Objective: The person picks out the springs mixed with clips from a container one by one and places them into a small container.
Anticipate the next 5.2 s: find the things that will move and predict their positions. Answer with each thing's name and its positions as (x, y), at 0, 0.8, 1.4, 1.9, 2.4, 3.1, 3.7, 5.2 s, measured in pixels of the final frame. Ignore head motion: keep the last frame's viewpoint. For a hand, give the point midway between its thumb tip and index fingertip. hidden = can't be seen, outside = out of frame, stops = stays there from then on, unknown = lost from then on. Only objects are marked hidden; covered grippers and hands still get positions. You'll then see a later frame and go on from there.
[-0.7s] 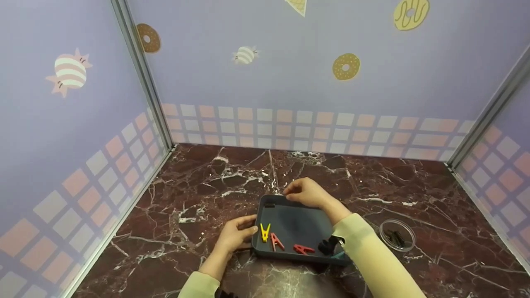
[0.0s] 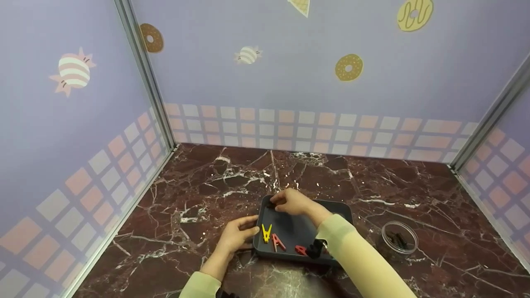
small dark metal spring: (270, 205) (269, 208) (268, 218) (270, 218) (273, 216) (285, 209) (306, 211) (398, 228)
right hand: (270, 201) (266, 209) (267, 216) (268, 214) (272, 214) (282, 207) (304, 209) (392, 224)

